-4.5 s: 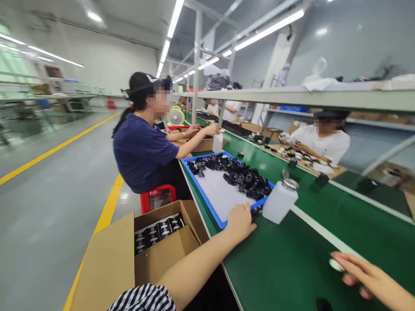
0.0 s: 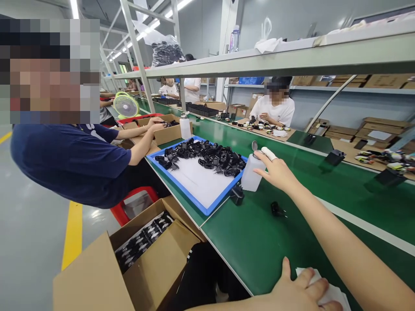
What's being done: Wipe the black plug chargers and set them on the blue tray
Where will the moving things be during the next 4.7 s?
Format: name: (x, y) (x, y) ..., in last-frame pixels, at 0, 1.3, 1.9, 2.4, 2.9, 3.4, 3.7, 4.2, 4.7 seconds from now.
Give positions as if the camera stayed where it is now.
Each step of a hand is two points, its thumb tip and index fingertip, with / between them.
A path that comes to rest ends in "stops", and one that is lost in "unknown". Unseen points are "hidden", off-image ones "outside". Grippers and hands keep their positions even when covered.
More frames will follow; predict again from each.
white wiping cloth: (324, 291) (303, 208) (260, 148) (274, 149) (265, 245) (265, 245) (265, 245) (265, 246) (246, 233)
black charger body: hidden (296, 176) (296, 176) (296, 176) (320, 181) (338, 185) (305, 237) (237, 243) (234, 239)
left hand: outside/(340, 307) (242, 232)/(241, 220) (243, 231)/(241, 221) (242, 231)/(241, 220) (241, 228)/(239, 219) (242, 224)/(242, 218) (285, 243)/(273, 209) (241, 244)/(238, 228) (242, 247)/(239, 232)
right hand: (254, 167)/(253, 153) (299, 198)/(305, 197) (265, 149)/(260, 146) (280, 145)/(272, 144) (326, 192)/(343, 187) (314, 187)/(331, 178) (270, 232)/(288, 207) (264, 238)/(266, 235) (247, 240)/(235, 223)

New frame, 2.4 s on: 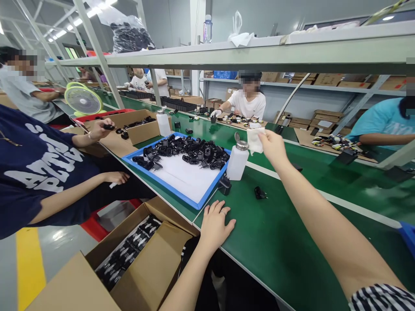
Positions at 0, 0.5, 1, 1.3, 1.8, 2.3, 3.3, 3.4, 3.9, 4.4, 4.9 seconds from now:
white wiping cloth: (255, 140) (254, 227) (254, 227) (254, 227) (254, 228) (238, 220) (240, 211) (236, 225) (260, 210) (255, 141) (250, 136)
black charger body: (297, 168) (297, 167) (296, 167) (272, 205) (230, 223) (228, 222) (232, 224) (225, 224) (231, 224) stops
left hand: (233, 218)/(231, 209) (232, 217)/(229, 209) (233, 213)/(232, 207) (272, 221)/(260, 194) (234, 230)/(230, 216) (235, 233)/(231, 220) stops
right hand: (260, 136)/(253, 135) (297, 173)/(308, 168) (288, 170)/(300, 161) (259, 214)/(272, 190) (253, 221)/(254, 218) (239, 226)/(227, 213) (246, 217)/(231, 208) (244, 224)/(228, 216) (262, 200)/(255, 200) (260, 143)/(253, 137) (253, 143)/(246, 130)

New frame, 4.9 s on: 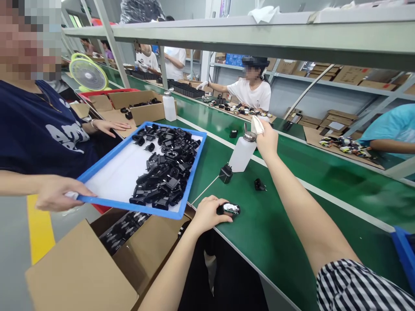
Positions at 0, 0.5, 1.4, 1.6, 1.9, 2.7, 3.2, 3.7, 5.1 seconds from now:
white wiping cloth: (257, 125) (250, 132) (248, 137) (247, 138) (259, 135) (245, 207) (249, 220) (268, 218) (268, 218)
black charger body: (229, 209) (229, 209) (230, 209) (229, 208) (229, 209) (230, 211) (229, 212) (229, 212) (226, 196)
black charger body: (233, 134) (233, 134) (233, 134) (233, 134) (233, 134) (233, 134) (233, 134) (233, 134) (256, 183)
black charger body: (283, 167) (283, 167) (283, 167) (283, 167) (283, 167) (283, 167) (283, 167) hidden (262, 185)
left hand: (233, 219)/(230, 205) (234, 220)/(230, 206) (234, 219)/(230, 205) (234, 221)/(230, 205) (233, 221)/(230, 205) (234, 223)/(231, 209) (233, 223)/(232, 207) (231, 220)/(230, 206) (231, 206)/(223, 195)
right hand: (259, 133)/(254, 119) (254, 136)/(249, 125) (255, 142)/(247, 130) (254, 144)/(244, 133) (259, 145)/(250, 134) (249, 208)/(234, 200) (264, 226)/(240, 222) (313, 177)/(323, 170) (247, 193)/(246, 184)

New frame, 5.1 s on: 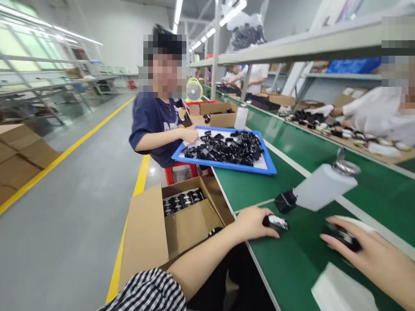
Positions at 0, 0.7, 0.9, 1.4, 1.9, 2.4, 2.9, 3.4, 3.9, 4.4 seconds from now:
white wiping cloth: (340, 291) (340, 291) (339, 301) (312, 223) (313, 238) (323, 231) (357, 275) (339, 280) stops
black charger body: (276, 223) (280, 222) (285, 220) (290, 224) (289, 224) (289, 223) (289, 225) (294, 229) (291, 228) (287, 224)
black charger body: (334, 231) (292, 238) (293, 235) (292, 238) (292, 238) (290, 238) (290, 238) (292, 247) stops
black charger body: (347, 239) (307, 251) (305, 247) (301, 255) (297, 254) (295, 253) (293, 253) (293, 264) stops
black two-pin plug cap: (339, 239) (339, 239) (339, 239) (339, 239) (339, 239) (339, 239) (339, 239) (338, 234) (331, 220) (290, 221)
left hand: (280, 238)/(273, 220) (310, 275)/(271, 202) (313, 264)/(276, 203) (304, 273)/(276, 200) (296, 265)/(284, 202) (295, 266)/(281, 200) (293, 267)/(283, 202) (282, 252)/(285, 207) (282, 231)/(293, 219) (290, 231)/(294, 216)
right hand: (312, 237)/(314, 225) (329, 263)/(340, 257) (328, 278)/(341, 287) (315, 218)/(304, 211) (321, 250)/(302, 238) (326, 227)/(313, 220) (357, 258)/(348, 248) (328, 234)/(330, 229) (323, 232)/(321, 207) (299, 228)/(293, 219)

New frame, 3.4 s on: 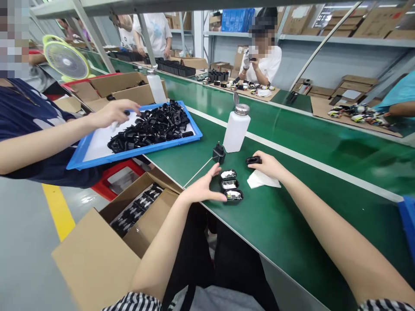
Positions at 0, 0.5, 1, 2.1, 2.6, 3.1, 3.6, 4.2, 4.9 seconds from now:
black two-pin plug cap: (254, 161) (244, 154) (226, 170) (235, 169) (232, 169) (232, 169) (232, 171) (232, 172) (229, 166)
left hand: (225, 196)/(219, 162) (222, 180)/(227, 168) (227, 177)/(227, 165) unknown
right hand: (249, 165)/(250, 161) (242, 166)/(237, 148) (231, 172)/(227, 168) (233, 173)/(228, 171) (231, 176)/(234, 173) (232, 175)/(234, 173) (231, 177)/(236, 175) (231, 177)/(235, 176) (229, 172)/(230, 168)

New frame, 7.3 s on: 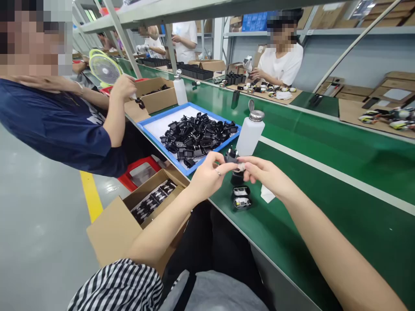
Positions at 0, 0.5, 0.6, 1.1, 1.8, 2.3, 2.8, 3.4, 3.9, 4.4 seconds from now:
black charger body: (242, 203) (242, 203) (242, 203) (242, 203) (243, 212) (246, 212) (249, 213) (251, 213) (252, 214) (253, 216)
black two-pin plug cap: (232, 160) (239, 185) (240, 185) (246, 185) (260, 193) (249, 207) (249, 210) (251, 210) stops
left hand: (225, 168)/(236, 166) (234, 187)/(236, 183) (234, 184)/(237, 182) (240, 184)/(241, 179) (250, 222)/(239, 199) (246, 217)/(245, 197) (248, 217)/(251, 203) (247, 218)/(247, 212) (248, 220)/(245, 212) (250, 224)/(247, 213)
right hand: (243, 164)/(236, 163) (244, 184)/(243, 184) (244, 183)/(242, 184) (255, 174)/(252, 176) (257, 195)/(258, 193) (254, 210)/(247, 203) (255, 212)/(246, 201) (256, 214)/(251, 211) (252, 217)/(251, 213) (252, 218)/(251, 216)

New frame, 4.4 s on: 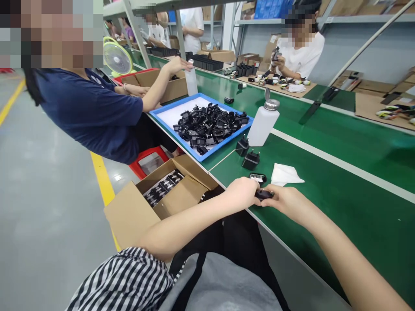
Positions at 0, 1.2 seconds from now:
black charger body: (263, 196) (253, 186)
black two-pin plug cap: (264, 193) (254, 182)
left hand: (259, 204)/(256, 195) (247, 163)/(255, 158)
right hand: (262, 199)/(260, 197) (272, 157)/(269, 158)

